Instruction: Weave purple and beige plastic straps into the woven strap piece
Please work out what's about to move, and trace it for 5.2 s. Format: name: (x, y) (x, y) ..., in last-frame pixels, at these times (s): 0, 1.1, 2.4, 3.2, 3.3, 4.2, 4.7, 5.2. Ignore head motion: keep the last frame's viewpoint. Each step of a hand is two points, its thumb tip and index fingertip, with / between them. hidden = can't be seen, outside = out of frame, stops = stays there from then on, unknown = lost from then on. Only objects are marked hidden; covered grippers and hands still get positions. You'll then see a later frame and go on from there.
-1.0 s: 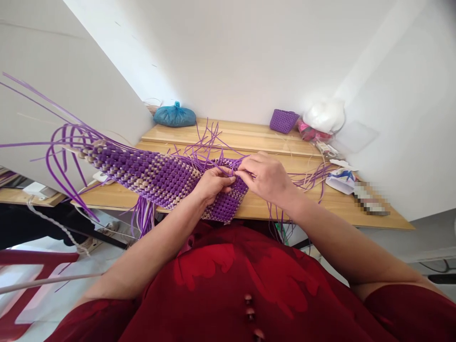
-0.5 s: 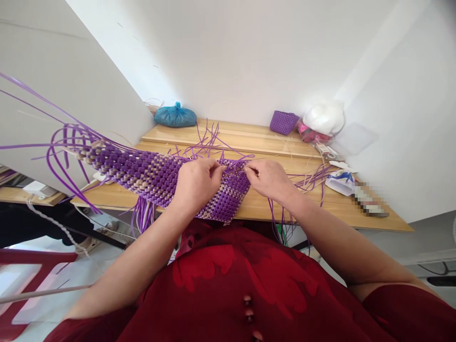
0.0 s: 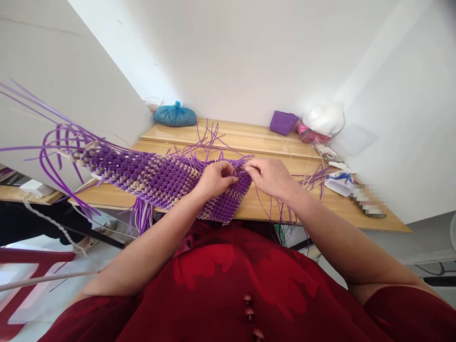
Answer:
right hand: (248, 166)/(244, 171) (242, 170)/(243, 179) (235, 174)/(235, 176) (245, 179)/(246, 183) (240, 177)/(241, 181) (246, 187)/(245, 186) (245, 183)/(246, 191) (246, 191)/(246, 197)

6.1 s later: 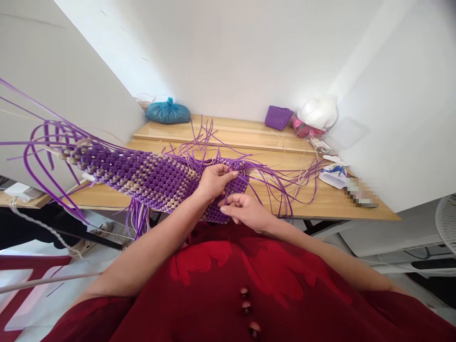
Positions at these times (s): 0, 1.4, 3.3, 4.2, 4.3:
right hand: (222, 209)/(223, 209) (244, 187)/(246, 188) (239, 148)/(247, 152) (223, 166)/(222, 171) (222, 163)/(224, 170)

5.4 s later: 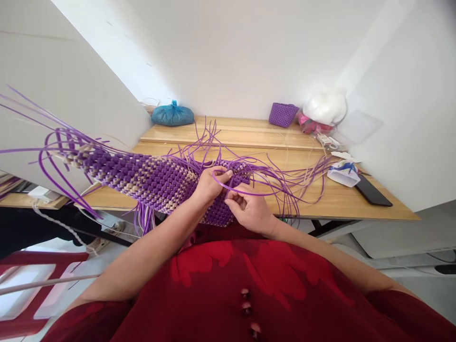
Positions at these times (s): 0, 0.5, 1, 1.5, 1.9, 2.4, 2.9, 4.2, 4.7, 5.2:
left hand: (237, 173)/(230, 176) (234, 170)/(229, 174) (239, 174)/(229, 178) (236, 178)/(229, 178) (237, 179)/(227, 180) (236, 173)/(231, 176) (242, 177)/(234, 177) (240, 177)/(233, 177) (243, 180)/(235, 177) (244, 182)/(235, 177)
right hand: (229, 198)/(230, 202) (227, 192)/(230, 195) (222, 193)/(225, 197) (235, 171)/(232, 173) (257, 144)/(260, 146) (242, 168)/(236, 174) (246, 166)/(246, 174) (241, 176)/(245, 179) (238, 171)/(237, 170) (242, 168)/(230, 171)

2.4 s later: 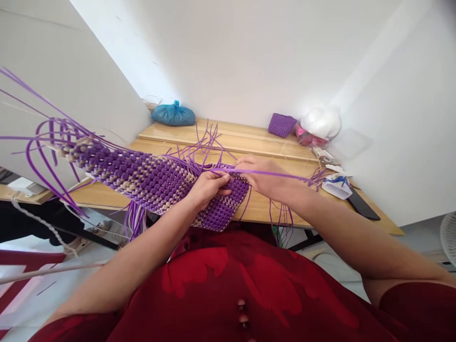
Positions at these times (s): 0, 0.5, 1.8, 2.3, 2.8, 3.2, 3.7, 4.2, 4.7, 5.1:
left hand: (237, 177)/(231, 179) (243, 181)/(235, 181) stops
right hand: (244, 172)/(237, 178) (247, 171)/(247, 178) (242, 181)/(246, 184) (239, 175)/(238, 174) (244, 173)/(231, 174) (254, 173)/(253, 176) (243, 172)/(240, 178) (250, 175)/(245, 181) (249, 165)/(245, 169) (251, 181)/(243, 181)

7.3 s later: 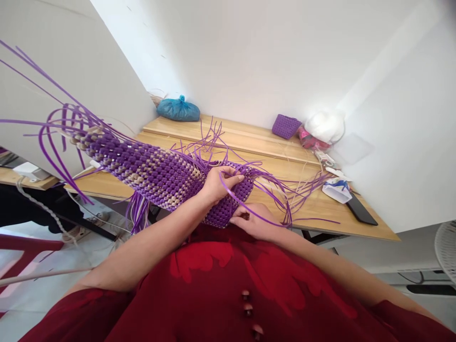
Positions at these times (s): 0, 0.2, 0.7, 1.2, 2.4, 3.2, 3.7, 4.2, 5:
right hand: (231, 219)/(235, 223) (240, 211)/(237, 213) (249, 169)/(248, 170) (257, 181)/(257, 182) (238, 173)/(239, 177) (262, 149)/(271, 160) (234, 169)/(234, 174) (233, 168)/(236, 169) (252, 178)/(249, 179)

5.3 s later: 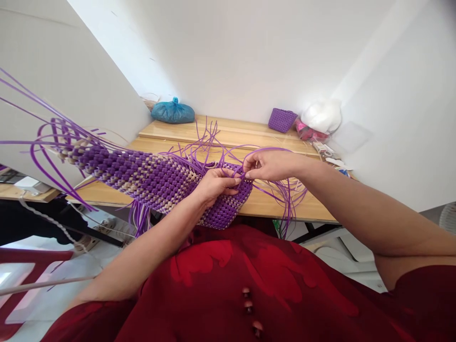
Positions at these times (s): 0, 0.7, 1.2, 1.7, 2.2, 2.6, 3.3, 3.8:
left hand: (245, 182)/(239, 179) (245, 182)/(239, 178) (246, 184)/(240, 179) (243, 177)/(233, 177) (242, 173)/(231, 173) (241, 172)/(229, 173) (245, 174)/(236, 175) (245, 173)/(237, 175)
right hand: (249, 177)/(248, 178) (249, 175)/(248, 178) (229, 169)/(234, 177) (229, 165)/(232, 174) (237, 189)/(235, 187) (233, 194)/(234, 200) (237, 189)/(235, 193) (237, 188)/(237, 194)

